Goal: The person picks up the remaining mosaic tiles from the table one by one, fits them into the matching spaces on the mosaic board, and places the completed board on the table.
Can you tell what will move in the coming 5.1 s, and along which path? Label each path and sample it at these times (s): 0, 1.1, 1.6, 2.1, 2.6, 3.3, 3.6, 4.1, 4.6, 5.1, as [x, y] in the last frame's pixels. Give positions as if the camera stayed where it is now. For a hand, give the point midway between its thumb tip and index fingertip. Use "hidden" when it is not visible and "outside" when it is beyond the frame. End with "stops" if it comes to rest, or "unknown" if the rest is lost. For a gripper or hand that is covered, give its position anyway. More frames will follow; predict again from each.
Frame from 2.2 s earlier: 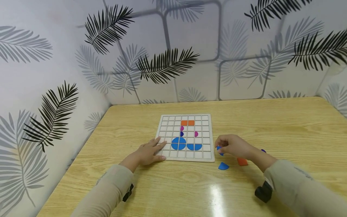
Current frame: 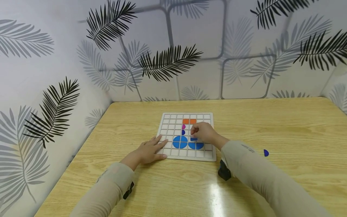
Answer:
right hand: [191, 133] [191, 135] [191, 136] [191, 136] [192, 134] [203, 140] [207, 144] [215, 150] [222, 159] [221, 161]

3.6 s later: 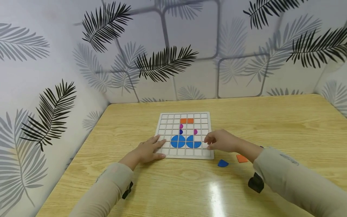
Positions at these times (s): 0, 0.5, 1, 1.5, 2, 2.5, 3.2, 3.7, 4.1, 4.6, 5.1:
blue quarter-circle tile: [223, 164] [223, 164] [223, 164] [221, 163] [221, 163] [221, 161] [215, 150] [211, 144] [208, 139] [202, 136] [199, 136]
right hand: [204, 143] [212, 149] [219, 157] [218, 159] [219, 159] [219, 156] [212, 146] [206, 142] [203, 138] [200, 134] [197, 132]

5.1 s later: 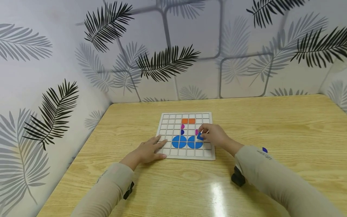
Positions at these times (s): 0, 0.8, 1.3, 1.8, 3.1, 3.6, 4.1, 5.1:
right hand: [199, 132] [196, 133] [196, 134] [197, 135] [207, 136] [218, 137] [229, 139] [255, 139]

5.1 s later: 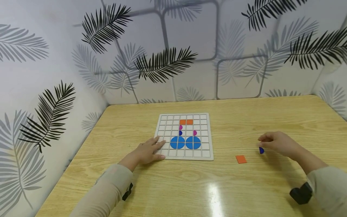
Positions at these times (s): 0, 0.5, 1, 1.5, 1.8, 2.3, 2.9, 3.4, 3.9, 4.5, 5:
dark blue semicircle tile: [261, 151] [261, 150] [258, 149] [259, 150] [259, 150] [260, 150] [250, 146] [234, 139] [222, 133] [207, 126] [200, 125]
right hand: [251, 138] [254, 146] [254, 147] [251, 147] [252, 146] [252, 146] [242, 141] [229, 134] [219, 129] [205, 123] [199, 123]

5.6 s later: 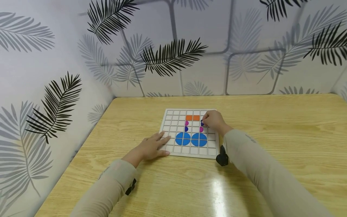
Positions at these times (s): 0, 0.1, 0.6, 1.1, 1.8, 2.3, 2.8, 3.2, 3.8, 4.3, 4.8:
right hand: [202, 121] [202, 121] [201, 122] [201, 122] [201, 121] [210, 123] [222, 127] [230, 136] [239, 150] [242, 156] [244, 158]

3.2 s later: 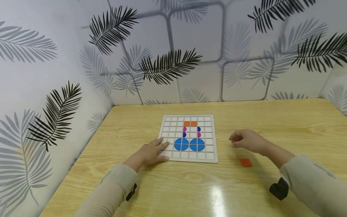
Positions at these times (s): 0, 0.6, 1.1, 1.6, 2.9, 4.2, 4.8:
orange square tile: [246, 163] [246, 163] [245, 162] [246, 163] [244, 161] [216, 130] [209, 123]
right hand: [226, 140] [236, 153] [239, 158] [241, 160] [238, 153] [214, 127] [208, 121]

